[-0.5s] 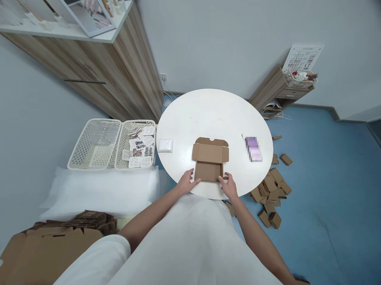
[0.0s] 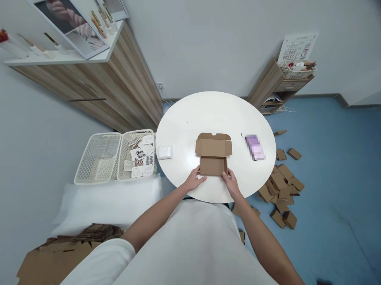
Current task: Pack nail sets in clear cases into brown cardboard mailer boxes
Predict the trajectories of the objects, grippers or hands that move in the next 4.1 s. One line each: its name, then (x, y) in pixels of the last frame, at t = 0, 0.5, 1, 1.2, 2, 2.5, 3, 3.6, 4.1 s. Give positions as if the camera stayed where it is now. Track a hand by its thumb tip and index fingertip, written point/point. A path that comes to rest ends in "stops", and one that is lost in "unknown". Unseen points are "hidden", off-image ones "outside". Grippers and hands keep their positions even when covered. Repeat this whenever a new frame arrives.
brown cardboard mailer box: (213, 159) (216, 153) stops
white foam-wrapped packet: (165, 152) (165, 152) (165, 152) (165, 152) (171, 152) (204, 153) (217, 161) stops
left hand: (207, 177)/(204, 165) (208, 176)/(202, 164) (181, 163)/(177, 157) (167, 157)/(160, 154) (168, 159)/(166, 155) (197, 159)/(197, 155) (214, 169)/(212, 165) (195, 143)/(194, 147) (195, 142)/(202, 145)
right hand: (225, 172)/(225, 167) (227, 172)/(234, 166) (200, 164)/(199, 159) (184, 160)/(183, 157) (179, 157)/(178, 154) (209, 160)/(210, 155) (222, 168)/(220, 163) (239, 143)/(235, 144) (238, 143)/(230, 142)

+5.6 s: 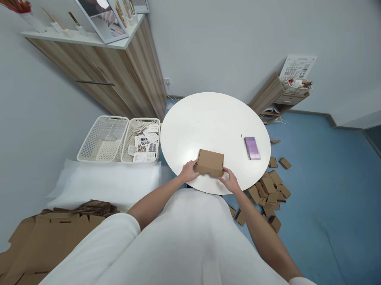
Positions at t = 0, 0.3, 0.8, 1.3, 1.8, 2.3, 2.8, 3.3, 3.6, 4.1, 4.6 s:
brown cardboard mailer box: (210, 163) (212, 165) (210, 160) (210, 162) (210, 163) (212, 165) (214, 167) (218, 166) (256, 170) (308, 191) (306, 182)
left hand: (199, 174)/(201, 162) (201, 165)/(201, 161) (199, 159)/(200, 152) (200, 160)/(201, 154) (198, 161)/(197, 157) (204, 172)/(201, 165) (208, 173)/(201, 162) (213, 172)/(209, 161) (251, 179)/(246, 164) (300, 194)/(296, 179) (276, 188)/(272, 181)
right hand: (221, 178)/(223, 168) (227, 168)/(225, 163) (226, 160)/(222, 165) (225, 163)/(223, 160) (222, 167)/(222, 163) (222, 173)/(223, 170) (224, 171)/(228, 167) (227, 174)/(230, 164) (265, 183)/(267, 176) (309, 202)/(314, 204) (290, 198)/(294, 197)

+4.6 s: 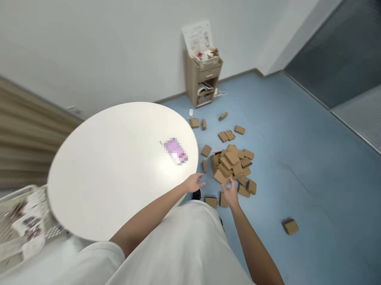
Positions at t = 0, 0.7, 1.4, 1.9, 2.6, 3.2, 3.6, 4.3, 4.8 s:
card of green press-on nails: hidden hidden hidden hidden (43, 226) (31, 232) (0, 240) (46, 230) (100, 219)
left hand: (205, 184)/(204, 175) (105, 235)/(108, 225) (46, 270)/(46, 263) (24, 251)/(21, 245) (43, 233)/(46, 228) (31, 236)/(33, 231) outside/(7, 247) (37, 243)/(50, 237) (90, 218)/(99, 216)
right hand: (222, 184)/(230, 176) (121, 211)/(125, 203) (71, 236)/(80, 229) (30, 238)/(31, 233) (45, 221)/(51, 220) (31, 225)/(31, 224) outside/(3, 220) (46, 229)/(61, 211) (106, 212)/(112, 206)

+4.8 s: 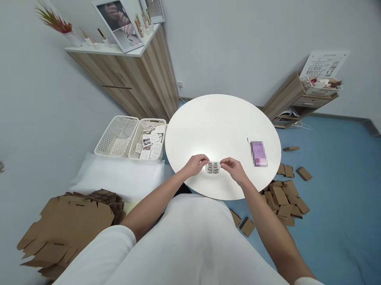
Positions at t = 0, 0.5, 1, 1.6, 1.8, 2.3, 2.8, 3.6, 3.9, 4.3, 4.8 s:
card of green press-on nails: (213, 167) (225, 163) (221, 167) (216, 167) (206, 164) (182, 159) (180, 158) (176, 149) stops
left hand: (208, 162)/(210, 164) (217, 162)/(216, 155) (217, 174)/(217, 158) (211, 175)/(211, 160) (201, 171)/(202, 159) (177, 165)/(180, 159) (175, 166)/(176, 157) (174, 159)/(173, 149) (172, 166)/(173, 158) (167, 177)/(167, 172) (116, 156)/(114, 152)
right hand: (221, 166)/(221, 164) (233, 167)/(234, 167) (228, 171)/(229, 169) (219, 174)/(218, 163) (210, 171)/(211, 159) (186, 163)/(184, 155) (183, 164)/(188, 156) (178, 155)/(183, 148) (186, 161)/(189, 154) (182, 169)/(183, 167) (137, 146)/(138, 144)

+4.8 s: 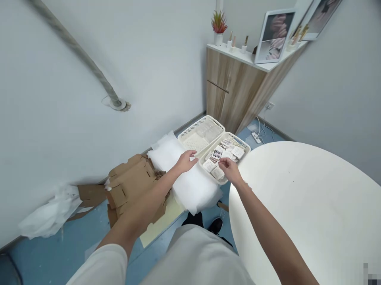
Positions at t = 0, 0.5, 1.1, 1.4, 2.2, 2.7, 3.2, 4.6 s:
clear hinged plastic case: hidden hidden (201, 136) (201, 138) (307, 268) outside outside (307, 283)
left hand: (197, 159)/(197, 153) (199, 137)/(198, 127) (198, 137)/(200, 129) (199, 135)/(200, 128) (309, 259)/(298, 248) outside/(323, 277) outside/(321, 283) outside/(292, 277)
right hand: (220, 165)/(219, 161) (204, 140)/(203, 133) (200, 140)/(201, 136) (205, 139)/(205, 136) outside outside outside outside

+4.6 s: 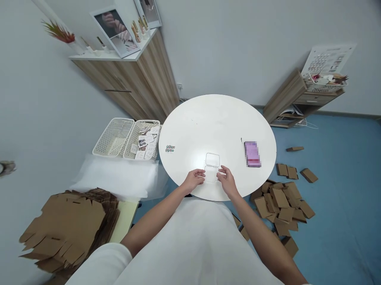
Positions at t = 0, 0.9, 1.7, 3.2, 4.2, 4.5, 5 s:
card of green press-on nails: (170, 148) (170, 148) (170, 148) (185, 162) (214, 173) stops
left hand: (205, 179)/(205, 173) (208, 181)/(208, 173) (179, 172)/(180, 165) (182, 168)/(184, 155) (210, 181)/(210, 168) (209, 180)/(211, 168) (208, 177)/(207, 169)
right hand: (219, 173)/(220, 166) (217, 179)/(219, 170) (207, 170)/(210, 162) (190, 169)/(191, 155) (218, 180)/(217, 168) (219, 180)/(217, 169) (219, 178)/(220, 169)

